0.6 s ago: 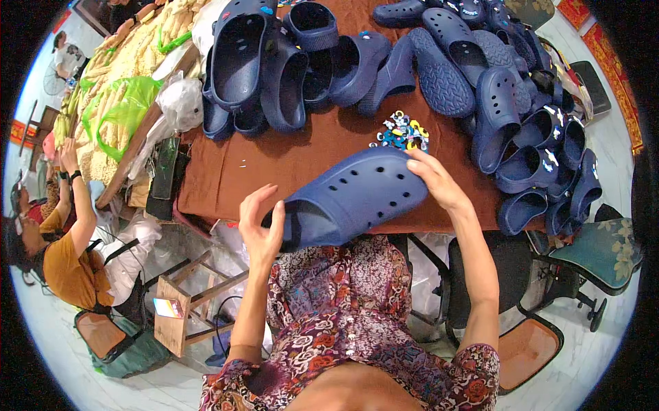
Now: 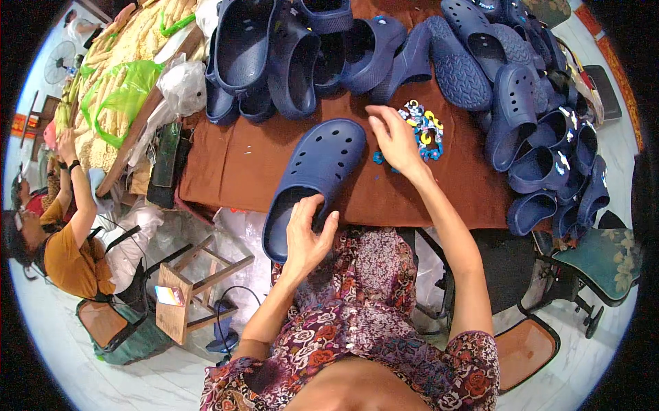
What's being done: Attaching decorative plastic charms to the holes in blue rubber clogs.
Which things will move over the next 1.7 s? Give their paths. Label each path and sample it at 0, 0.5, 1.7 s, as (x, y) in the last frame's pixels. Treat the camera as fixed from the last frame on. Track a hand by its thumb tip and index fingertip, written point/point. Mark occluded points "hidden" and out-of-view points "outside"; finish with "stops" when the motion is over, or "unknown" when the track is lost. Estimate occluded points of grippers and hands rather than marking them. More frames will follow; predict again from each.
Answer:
navy blue rubber clog: (312, 183) (325, 186) (340, 191)
left hand: (334, 213)/(321, 200) (345, 212)/(336, 202) (335, 182)/(339, 173)
right hand: (370, 122)/(370, 112) (405, 178)/(402, 157) (431, 142)/(435, 133)

